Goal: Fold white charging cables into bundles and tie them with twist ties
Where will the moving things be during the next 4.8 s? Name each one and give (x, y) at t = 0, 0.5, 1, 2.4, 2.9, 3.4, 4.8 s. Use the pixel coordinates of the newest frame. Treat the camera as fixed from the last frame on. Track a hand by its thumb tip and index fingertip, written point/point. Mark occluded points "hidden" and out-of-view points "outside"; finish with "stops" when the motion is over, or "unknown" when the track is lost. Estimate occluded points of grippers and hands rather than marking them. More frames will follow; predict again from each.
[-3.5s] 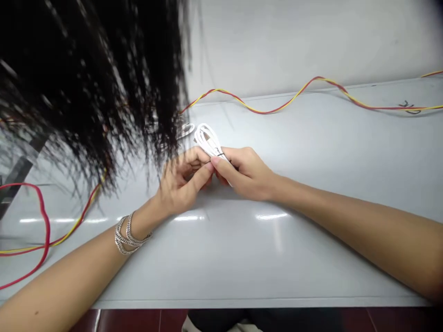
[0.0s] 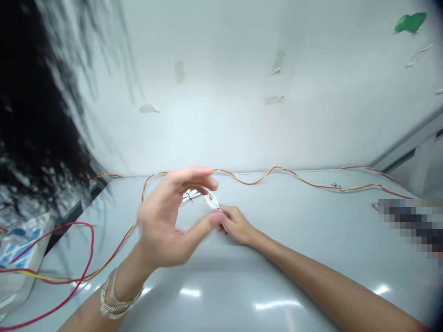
folded white charging cable: (214, 204) (216, 202) (214, 204) (212, 207) (216, 214) (212, 207) (221, 199)
black twist tie: (217, 209) (218, 208) (216, 209) (211, 210) (213, 209) (211, 211) (207, 204)
left hand: (217, 215)/(210, 177) (213, 203)/(208, 206) (216, 213)/(213, 216) (213, 209)/(210, 213) (213, 208)/(210, 213) (211, 205)/(207, 211) (204, 203)/(200, 208)
right hand: (213, 210)/(220, 226) (213, 208)/(215, 221) (212, 209)/(216, 224) (211, 213)/(210, 210) (214, 212)/(207, 203) (211, 217)/(205, 206) (218, 204)/(220, 207)

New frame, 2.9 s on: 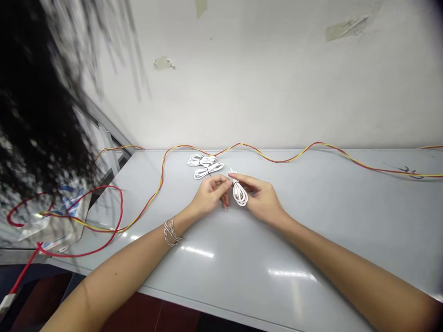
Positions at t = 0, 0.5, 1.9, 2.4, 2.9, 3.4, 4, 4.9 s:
folded white charging cable: (237, 189) (234, 181) (244, 174) (246, 173) (247, 174) (244, 175) (243, 178) (241, 181)
left hand: (236, 182)/(231, 188) (233, 178)/(228, 185) (225, 176)/(221, 181) (228, 177)/(224, 183) (230, 180)/(226, 182) (230, 180)/(226, 180) (232, 182)/(229, 182) (235, 183)/(231, 181)
right hand: (236, 187)/(228, 177) (232, 191)/(226, 179) (241, 178)/(242, 182) (241, 178)/(241, 181) (242, 178)/(244, 184) (240, 179)/(242, 184) (237, 185)/(242, 186) (235, 189)/(236, 188)

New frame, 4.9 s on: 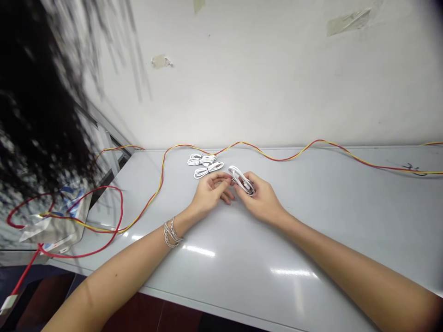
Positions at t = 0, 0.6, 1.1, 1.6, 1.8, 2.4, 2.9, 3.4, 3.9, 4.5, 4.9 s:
folded white charging cable: (242, 180) (237, 183) (230, 177) (233, 177) (234, 177) (215, 170) (219, 172) (234, 188) (240, 195) stops
black twist tie: (231, 187) (231, 187) (231, 187) (231, 187) (231, 187) (231, 187) (233, 180) (235, 179) (232, 181) (224, 193) (222, 204)
left hand: (235, 181)/(231, 180) (240, 184)/(237, 181) (230, 174)/(231, 184) (238, 182)/(238, 194) (237, 182)/(237, 194) (215, 168)/(219, 176) (222, 167)/(226, 178) (237, 193)/(228, 199) (236, 196)/(233, 206) (235, 192)/(229, 204) (234, 186)/(235, 197)
right hand: (236, 188)/(237, 187) (232, 191)/(235, 185) (234, 183)/(230, 193) (234, 183)/(242, 201) (232, 184)/(241, 202) (240, 187)/(237, 183) (243, 181)/(241, 182) (244, 180)/(243, 182) (236, 181)/(238, 184) (235, 188)/(236, 190) (235, 192)/(234, 192)

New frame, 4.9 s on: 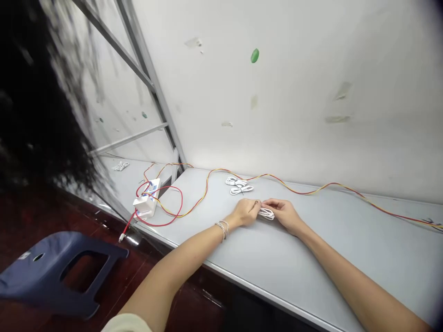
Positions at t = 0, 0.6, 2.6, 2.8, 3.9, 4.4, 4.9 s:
folded white charging cable: (264, 213) (263, 209) (253, 191) (253, 192) (260, 197) stops
black twist tie: (257, 203) hidden (266, 198) (266, 198) hidden hidden hidden
left hand: (261, 204)/(260, 213) (258, 200)/(259, 209) (251, 188)/(250, 196) (252, 186)/(250, 196) (255, 193)/(255, 199) stops
right hand: (262, 205)/(261, 207) (262, 204)/(262, 206) (265, 194)/(265, 201) (264, 195)/(265, 202) (260, 200)/(262, 205) unknown

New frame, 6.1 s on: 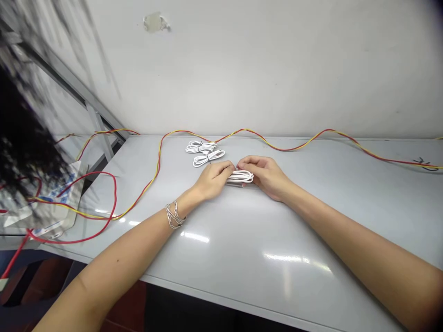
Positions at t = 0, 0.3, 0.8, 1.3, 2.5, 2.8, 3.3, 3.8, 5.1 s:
folded white charging cable: (237, 176) (238, 181) (237, 180) (239, 167) (240, 168) (240, 171) (232, 160) (234, 161) (238, 167)
left hand: (234, 167)/(230, 180) (234, 168)/(232, 181) (228, 168)/(233, 168) (233, 161)/(234, 165) (239, 171)/(244, 160) (244, 173)/(240, 154) (239, 160)/(235, 169) (238, 162)/(244, 168) (243, 170)/(250, 165)
right hand: (238, 165)/(240, 169) (233, 170)/(238, 170) (232, 173)/(235, 174) (230, 177)/(233, 177) (241, 162)/(249, 163) (240, 163)/(248, 163) (235, 166)/(238, 169) (231, 174)/(234, 169) (233, 170)/(236, 171)

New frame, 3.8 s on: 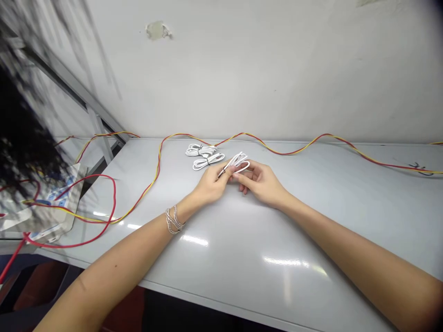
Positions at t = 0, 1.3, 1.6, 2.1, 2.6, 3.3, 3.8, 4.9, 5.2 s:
folded white charging cable: (234, 165) (237, 171) (237, 171) (233, 166) (234, 167) (235, 168) (236, 168) (231, 172) (232, 176)
left hand: (237, 166)/(243, 172) (243, 174)/(250, 169) (243, 176)/(249, 168) (240, 171)/(247, 163) (240, 172)/(246, 163) (241, 172)/(233, 171) (243, 171)/(232, 172) (235, 167)/(232, 174) (238, 169)/(232, 177)
right hand: (230, 177)/(234, 173) (233, 174)/(235, 174) (234, 174)/(236, 175) (235, 171)/(234, 171) (232, 177)/(235, 170) (236, 173)/(238, 172) (236, 174)/(242, 174) (242, 175)/(235, 175) (248, 175)/(237, 181)

